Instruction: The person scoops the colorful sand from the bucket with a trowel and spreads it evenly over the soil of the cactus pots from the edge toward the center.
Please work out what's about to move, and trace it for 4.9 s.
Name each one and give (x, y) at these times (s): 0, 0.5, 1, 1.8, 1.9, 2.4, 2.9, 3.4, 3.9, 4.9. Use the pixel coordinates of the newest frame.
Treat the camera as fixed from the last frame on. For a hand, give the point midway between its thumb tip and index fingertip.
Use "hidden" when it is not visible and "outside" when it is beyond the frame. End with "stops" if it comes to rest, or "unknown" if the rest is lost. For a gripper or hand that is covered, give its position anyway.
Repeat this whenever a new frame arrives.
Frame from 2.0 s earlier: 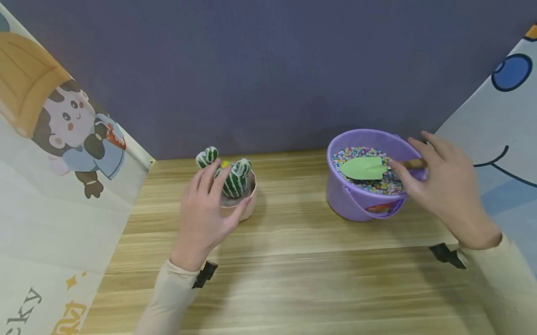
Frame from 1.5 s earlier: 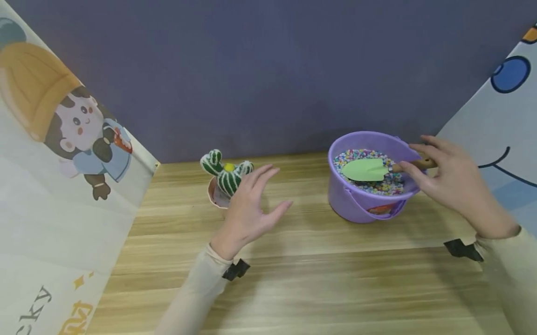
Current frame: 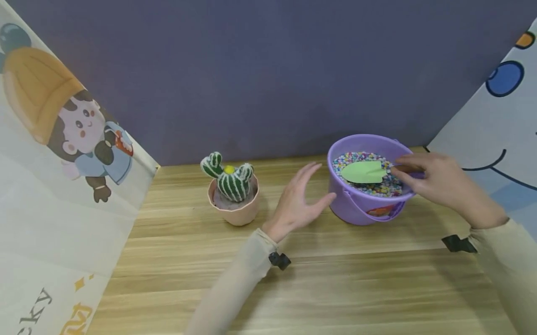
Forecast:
green trowel with wooden handle: (373, 172) (373, 172) (378, 172) (383, 170) (382, 172) (375, 170) (381, 165) (390, 167) (390, 168) (387, 164)
left hand: (332, 179) (348, 178) (350, 181) (349, 182) (350, 182) (349, 181) (349, 182) (349, 181) (348, 182) (337, 183)
right hand: (399, 170) (393, 171) (401, 173) (402, 169) (400, 171) (394, 170) (404, 166) (414, 169) (414, 169) (411, 164)

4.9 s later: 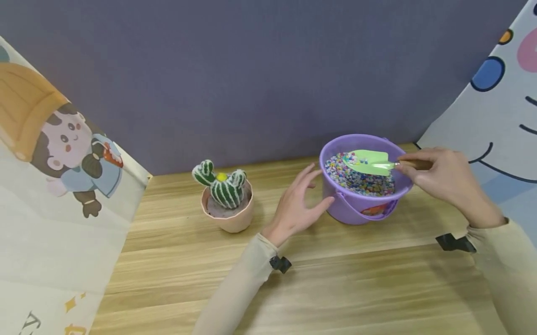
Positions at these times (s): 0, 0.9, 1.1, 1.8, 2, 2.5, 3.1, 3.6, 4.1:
green trowel with wooden handle: (378, 163) (365, 166) (361, 168) (350, 170) (347, 170) (334, 174) (318, 177) (306, 179) (287, 178)
left hand: (331, 185) (303, 196) (297, 197) (262, 202) (250, 203) (224, 206) (208, 202) (214, 201) (215, 202)
right hand: (402, 163) (386, 166) (382, 167) (372, 169) (369, 169) (354, 173) (335, 175) (323, 174) (304, 173)

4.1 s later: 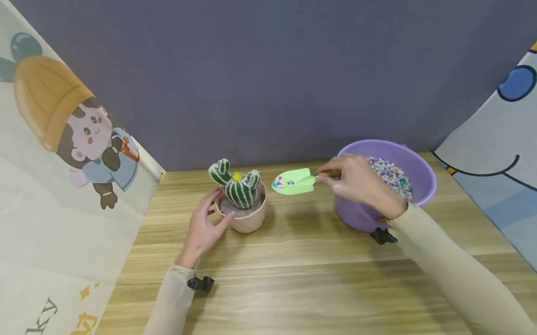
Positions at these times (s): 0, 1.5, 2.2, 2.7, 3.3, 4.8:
green trowel with wooden handle: (303, 181) (287, 183) (287, 186) stops
left hand: (228, 201) (233, 202) (233, 203) (232, 202) (232, 206) (239, 207)
right hand: (320, 176) (301, 179) (300, 179) (301, 179) (301, 181) (300, 185)

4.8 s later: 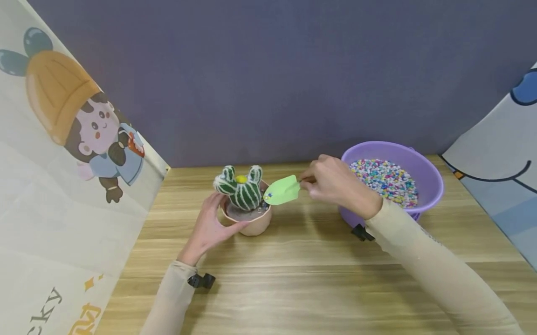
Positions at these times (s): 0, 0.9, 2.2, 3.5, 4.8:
green trowel with wooden handle: (290, 188) (291, 193) (301, 185) (340, 170) (380, 171)
left hand: (241, 205) (241, 209) (251, 228) (303, 211) (337, 189)
right hand: (303, 185) (304, 187) (316, 180) (361, 170) (403, 173)

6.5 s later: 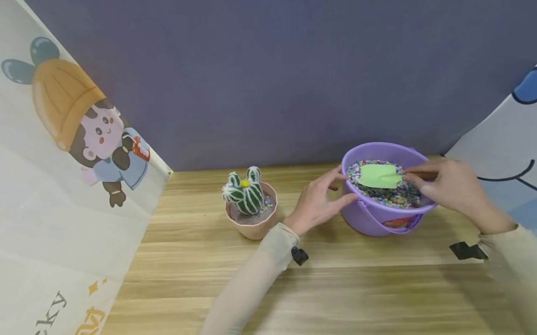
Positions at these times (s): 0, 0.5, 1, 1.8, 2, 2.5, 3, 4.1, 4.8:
green trowel with wooden handle: (387, 176) (398, 169) (402, 171) (400, 171) (397, 172) (386, 175) (375, 176) (341, 183) (318, 186)
left hand: (355, 182) (355, 180) (357, 186) (356, 187) (355, 187) (344, 193) (334, 204) (285, 228) (248, 223)
right hand: (411, 177) (426, 171) (431, 174) (428, 174) (424, 174) (413, 176) (400, 177) (364, 181) (337, 182)

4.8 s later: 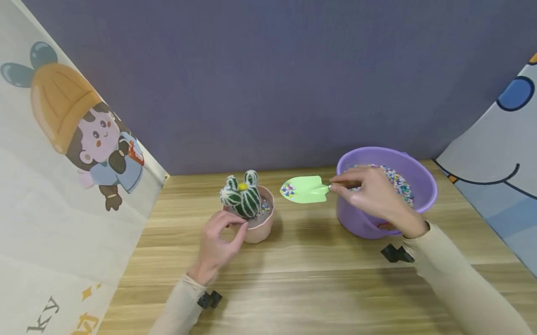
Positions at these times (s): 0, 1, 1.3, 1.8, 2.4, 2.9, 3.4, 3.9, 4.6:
green trowel with wooden handle: (314, 189) (296, 195) (293, 196) (290, 199) stops
left hand: (246, 226) (232, 212) (233, 215) (235, 218) (237, 223) (238, 226) (241, 223) (238, 218) (240, 214)
right hand: (332, 185) (312, 190) (308, 191) (304, 192) stops

